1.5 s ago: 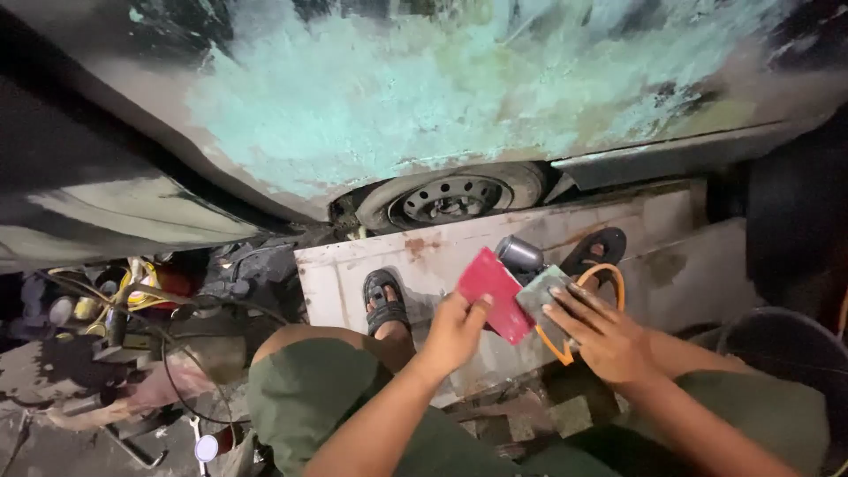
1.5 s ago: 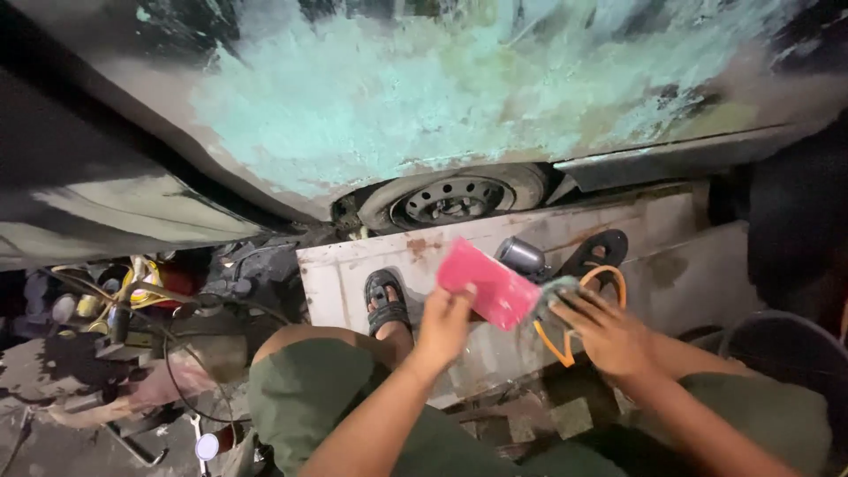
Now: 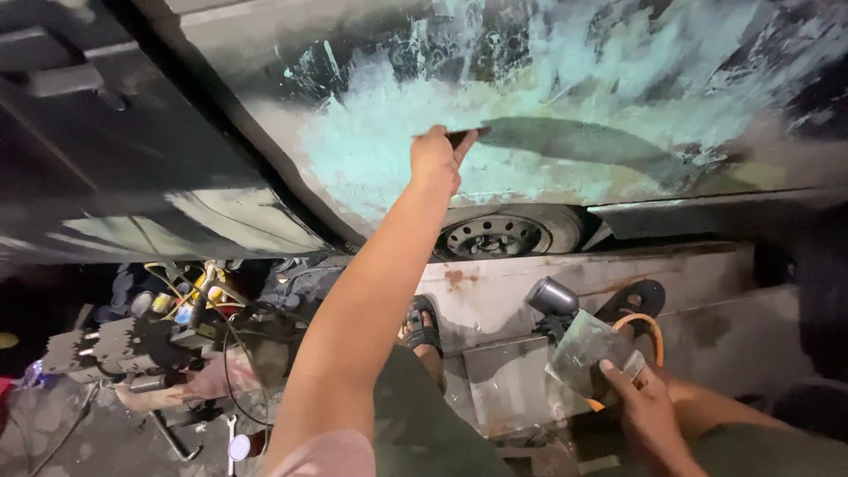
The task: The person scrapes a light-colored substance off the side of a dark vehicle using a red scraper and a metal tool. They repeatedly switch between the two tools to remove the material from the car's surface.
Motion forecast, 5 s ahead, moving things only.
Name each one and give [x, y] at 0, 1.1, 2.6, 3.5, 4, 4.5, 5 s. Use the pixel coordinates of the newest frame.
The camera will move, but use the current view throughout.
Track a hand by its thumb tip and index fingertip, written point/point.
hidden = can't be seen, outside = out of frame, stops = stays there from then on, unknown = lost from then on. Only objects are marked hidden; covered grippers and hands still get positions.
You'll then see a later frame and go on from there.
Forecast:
red plastic scraper: [457, 135] [369, 188] [423, 177] [402, 202] [419, 168] [422, 186] [405, 165]
metal putty scraper: [594, 358] [565, 369] [518, 260] [523, 260] [497, 164] [504, 187] [505, 157]
left hand: [435, 130]/[445, 130] [358, 191]/[363, 184] [413, 201]/[425, 168] [383, 213]/[389, 203] [415, 164]/[421, 162] [414, 183]/[416, 183] [397, 171]/[392, 164]
right hand: [605, 361]/[600, 353] [575, 368]/[574, 366] [527, 257]/[525, 250] [528, 259]/[534, 267] [500, 165]/[513, 145] [502, 189]/[511, 185] [498, 174]/[507, 174]

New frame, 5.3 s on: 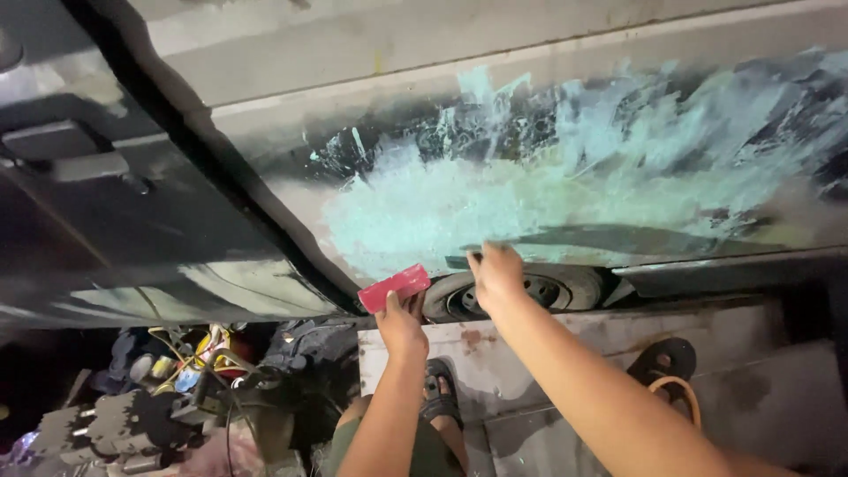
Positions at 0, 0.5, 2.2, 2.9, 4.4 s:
red plastic scraper: [395, 288] [416, 291] [361, 189] [348, 224] [562, 386]
metal putty scraper: [477, 257] [490, 234] hidden [608, 447] [617, 357]
left hand: [392, 293]/[387, 293] [408, 301]/[410, 295] [358, 204]/[364, 192] [337, 239]/[338, 231] [536, 397]/[547, 375]
right hand: [479, 260]/[480, 235] [507, 267]/[512, 266] unknown

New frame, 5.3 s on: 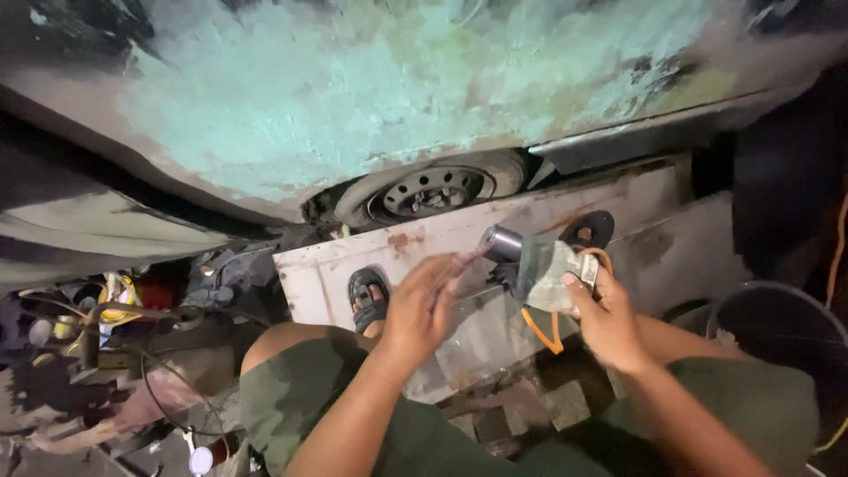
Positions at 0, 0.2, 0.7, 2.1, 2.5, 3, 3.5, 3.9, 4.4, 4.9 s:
red plastic scraper: [460, 270] [495, 278] [469, 268] [476, 291] [422, 271] [468, 279] [461, 321] [429, 281] [441, 269] [449, 262]
metal putty scraper: [553, 274] [541, 252] [578, 263] [570, 269] [543, 317] [523, 270] [521, 279] [488, 333] [510, 298] [501, 333]
left hand: [450, 281]/[461, 257] [468, 292]/[497, 273] [464, 277]/[459, 277] [474, 293]/[483, 303] [410, 277]/[421, 281] [478, 292]/[473, 270] [440, 288]/[457, 310] [408, 276]/[421, 291] [423, 268]/[442, 278] [417, 262]/[439, 268]
right hand: [568, 280]/[568, 268] [553, 261]/[561, 247] [605, 278]/[596, 254] [578, 293]/[571, 270] [563, 336]/[558, 313] [537, 270]/[545, 254] [537, 279]/[536, 242] [520, 332]/[502, 314] [531, 300]/[535, 281] [509, 334]/[507, 314]

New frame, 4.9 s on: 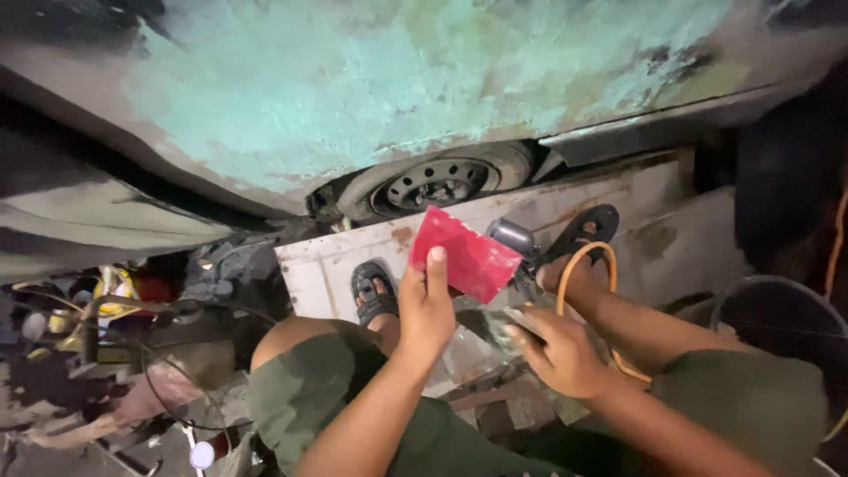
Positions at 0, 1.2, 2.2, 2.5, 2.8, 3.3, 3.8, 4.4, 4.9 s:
red plastic scraper: [464, 254] [476, 289] [473, 283] [484, 287] [448, 254] [462, 254] [432, 240] [439, 223] [417, 256]
metal putty scraper: [514, 326] [546, 315] [599, 249] [518, 283] [546, 299] [567, 220] [511, 237] [476, 221] [422, 224]
left hand: [432, 255]/[452, 261] [474, 302]/[483, 294] [475, 293]/[481, 279] [476, 282]/[481, 271] [439, 259]/[441, 240] [452, 267]/[459, 249] [415, 236]/[406, 218] [427, 244]/[435, 216] [402, 241]/[393, 228]
right hand: [523, 327]/[519, 307] [564, 303]/[564, 275] [622, 271]/[645, 250] [539, 304]/[539, 287] [551, 297]/[540, 286] [587, 207]/[588, 224] [521, 259]/[505, 237] [498, 216]/[503, 200] [455, 243]/[428, 231]

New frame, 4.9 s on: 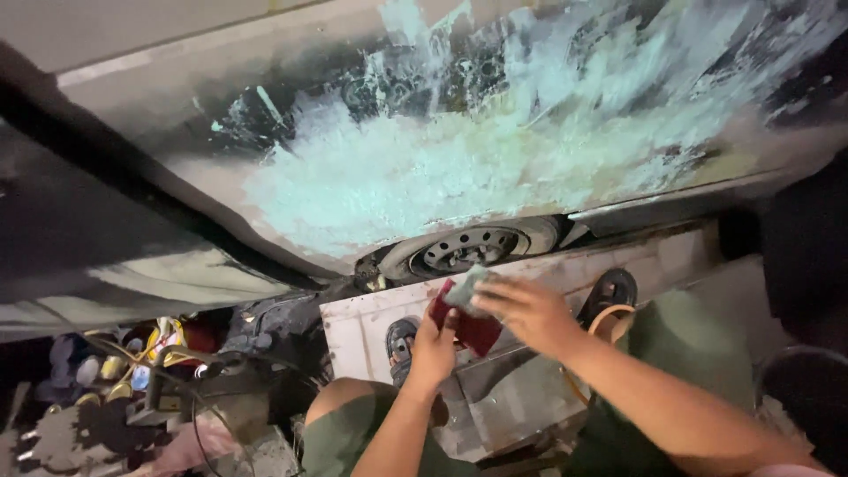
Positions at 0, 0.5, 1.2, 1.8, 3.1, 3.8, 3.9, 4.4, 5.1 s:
red plastic scraper: [462, 318] [502, 293] [471, 295] [478, 289] [581, 239] [632, 186] [666, 139] outside [558, 242]
metal putty scraper: [470, 290] [536, 313] [714, 133] [752, 47] outside [684, 221] [681, 225] [692, 219] outside
left hand: [450, 304]/[440, 291] [495, 314]/[508, 292] [462, 288]/[453, 278] [480, 302]/[466, 283] [570, 235]/[548, 237] [615, 184]/[603, 184] [645, 137]/[638, 137] outside [552, 243]/[550, 251]
right hand: [499, 307]/[476, 296] [540, 305]/[540, 310] [726, 144]/[719, 135] [728, 109]/[722, 67] outside [692, 254]/[683, 225] [683, 253]/[683, 235] [713, 215]/[713, 219] outside

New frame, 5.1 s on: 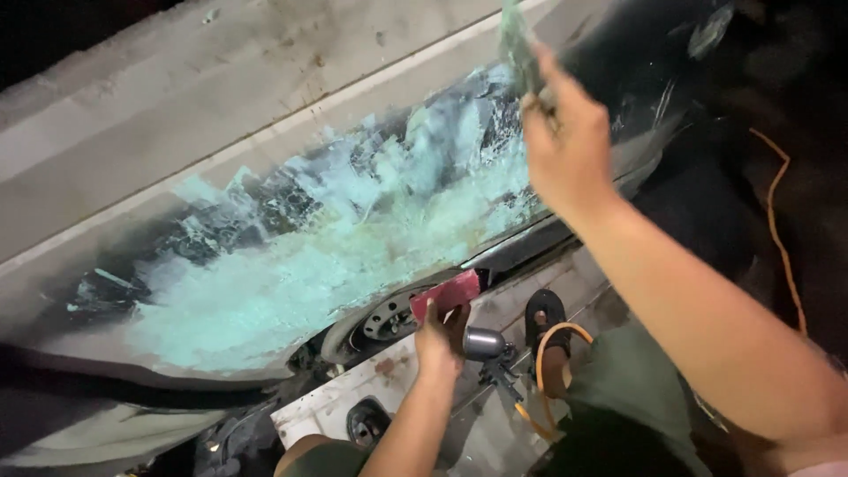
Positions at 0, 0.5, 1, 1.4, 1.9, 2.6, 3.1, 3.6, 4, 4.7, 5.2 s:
red plastic scraper: [444, 295] [393, 258] [369, 281] [396, 279] [163, 156] [237, 271] [321, 329] [230, 317] [377, 367] [430, 384] [405, 376]
metal putty scraper: [521, 56] [495, 222] [472, 194] [503, 122] [496, 319] [486, 346] [494, 350] [490, 347] [471, 331] [457, 335] [481, 330]
left hand: [434, 299]/[443, 304] [379, 272]/[388, 271] [357, 286]/[361, 286] [381, 285]/[389, 282] [167, 185]/[153, 145] [250, 273]/[243, 275] [304, 331]/[319, 328] [213, 342]/[245, 345] [362, 383]/[383, 369] [423, 399]/[434, 394] [395, 389]/[415, 375]
right hand: [527, 109]/[529, 63] [504, 257]/[487, 230] [487, 183]/[486, 178] [535, 168]/[546, 171] [509, 325]/[510, 325] [501, 347]/[497, 343] [513, 347]/[514, 350] [507, 342]/[511, 347] [490, 326]/[490, 319] [466, 326]/[474, 327] [493, 324]/[497, 318]

